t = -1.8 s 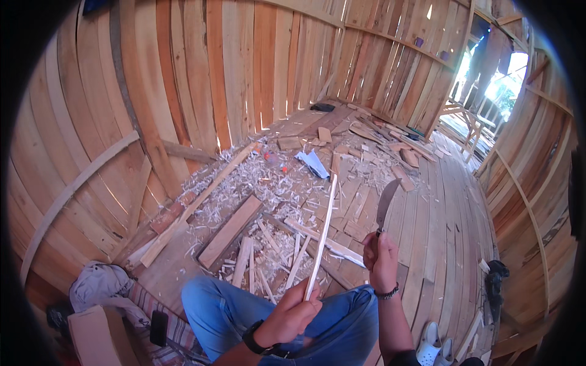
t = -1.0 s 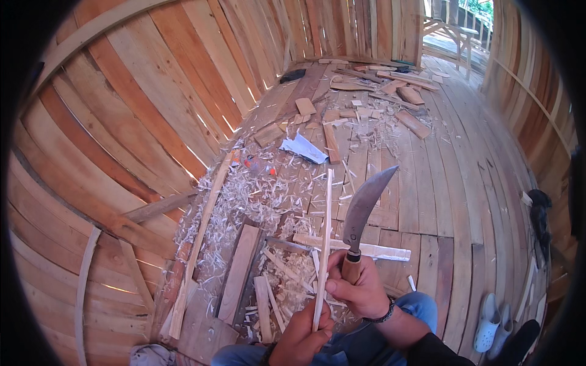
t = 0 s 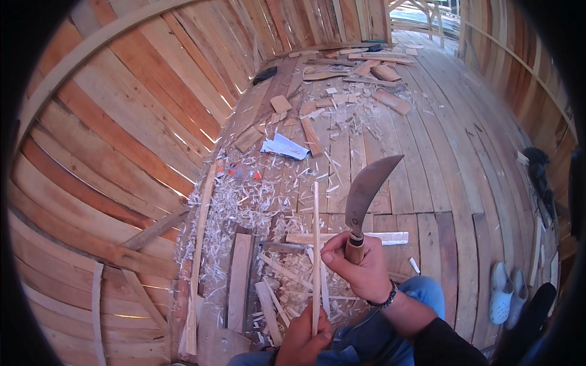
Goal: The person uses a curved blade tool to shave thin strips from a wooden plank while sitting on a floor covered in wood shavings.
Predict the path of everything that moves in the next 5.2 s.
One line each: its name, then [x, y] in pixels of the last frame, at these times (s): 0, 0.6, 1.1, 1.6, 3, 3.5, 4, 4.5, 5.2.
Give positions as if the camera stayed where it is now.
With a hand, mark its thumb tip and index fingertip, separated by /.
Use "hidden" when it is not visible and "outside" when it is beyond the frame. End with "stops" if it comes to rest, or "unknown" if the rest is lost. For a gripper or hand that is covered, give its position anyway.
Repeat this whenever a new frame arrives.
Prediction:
pale flat wooden strip: [317, 259] [304, 257] [307, 257] [266, 264] [264, 260] [268, 258] [256, 260] [252, 303] outside
curved knife with wooden handle: [356, 215] [364, 203] [337, 227] [307, 242] [282, 273] [285, 267] [284, 264] [306, 308] outside
left hand: [329, 329]/[322, 321] [320, 323]/[313, 309] [323, 314]/[310, 305] [285, 303]/[291, 295] [281, 303]/[282, 293] [285, 304]/[288, 300] [276, 303]/[280, 286] [272, 338]/[282, 332] outside
right hand: [324, 256]/[324, 253] [336, 241]/[337, 241] [316, 277]/[318, 270] [316, 265]/[316, 253] [304, 286]/[302, 270] [310, 273]/[309, 257] [306, 279]/[305, 263] [329, 323]/[335, 306] outside

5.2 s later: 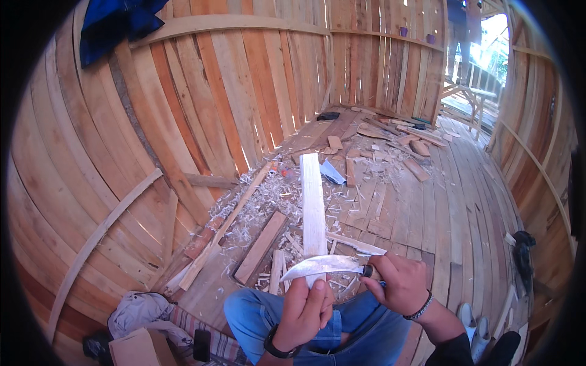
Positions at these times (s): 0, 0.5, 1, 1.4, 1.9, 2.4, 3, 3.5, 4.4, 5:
pale flat wooden strip: [314, 229] [315, 268] [312, 277] [314, 278] [311, 285] stops
curved knife with wooden handle: [346, 265] [326, 273] [325, 276] [330, 275] [326, 281] [324, 280] stops
left hand: [321, 281]/[332, 279] [316, 278]/[322, 280] [313, 282]/[317, 287] [316, 284]/[320, 289] [316, 288]/[316, 295] [314, 289]/[316, 295] stops
right hand: [363, 283]/[375, 267] [334, 284]/[343, 283] [330, 284]/[338, 287] [337, 280]/[345, 283] [328, 286]/[336, 290] [326, 285]/[333, 290] stops

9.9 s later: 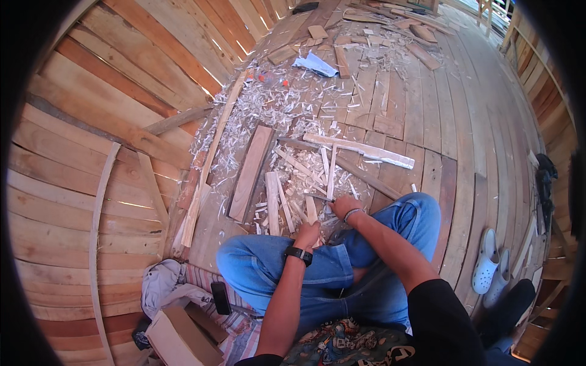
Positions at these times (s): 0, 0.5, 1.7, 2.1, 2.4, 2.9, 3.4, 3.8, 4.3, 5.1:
curved knife with wooden handle: [327, 199] [326, 211] [320, 206] [326, 208] [325, 202] [327, 208] [326, 206] [323, 201] [329, 209] [324, 204]

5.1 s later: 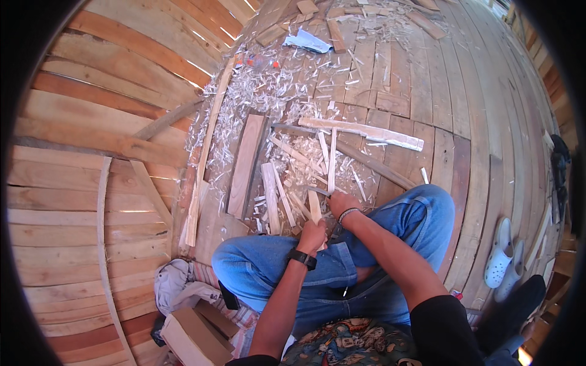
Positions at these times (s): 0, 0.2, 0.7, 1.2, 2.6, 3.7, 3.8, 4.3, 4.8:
pale flat wooden strip: [316, 213] [317, 211] [313, 207] [317, 268] [315, 284] [273, 127] [265, 131] [270, 131] [304, 145]
curved knife with wooden handle: [326, 193] [325, 189] [333, 159] [396, 223] [512, 273] [342, 117] [328, 125] [337, 97] [382, 67]
left hand: [325, 218]/[326, 227] [325, 219]/[326, 229] [328, 248]/[323, 253] [336, 313]/[320, 303] [300, 321]/[314, 310] [277, 247]/[287, 223] [287, 248]/[290, 224] [294, 237]/[295, 216] [309, 236]/[308, 219]
right hand: [328, 200]/[336, 200] [326, 196]/[335, 197] [327, 194]/[326, 197] [320, 289]/[328, 276] [331, 331]/[353, 295] [303, 215]/[314, 196] [297, 214]/[308, 199] [294, 180]/[300, 169] [318, 153]/[322, 141]

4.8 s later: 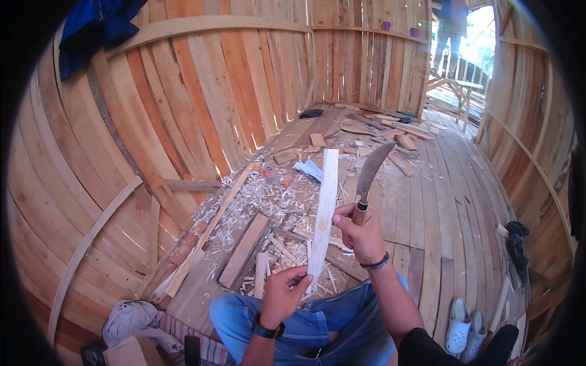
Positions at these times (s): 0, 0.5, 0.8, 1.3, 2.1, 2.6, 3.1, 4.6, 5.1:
pale flat wooden strip: [324, 220] [327, 221] [319, 223] [314, 224] [310, 236] [293, 279] [293, 284] [300, 290] [301, 290]
curved knife with wooden handle: [363, 188] [361, 190] [355, 197] [355, 203] [339, 200] [310, 274] [311, 288] stops
left hand: [310, 278]/[311, 269] [312, 281]/[310, 266] [316, 280]/[314, 263] [312, 285]/[318, 263] [303, 275]/[321, 268] [295, 286]/[304, 288] [298, 294]/[305, 296] [306, 301]/[313, 306] [305, 302]/[309, 309]
right hand: [335, 218]/[335, 216] [330, 226]/[333, 220] [321, 232]/[325, 227] [320, 239]/[321, 230] [315, 235]/[318, 230] [318, 281]/[325, 281] [317, 293]/[324, 293] [317, 299]/[325, 298] [313, 295]/[321, 295]

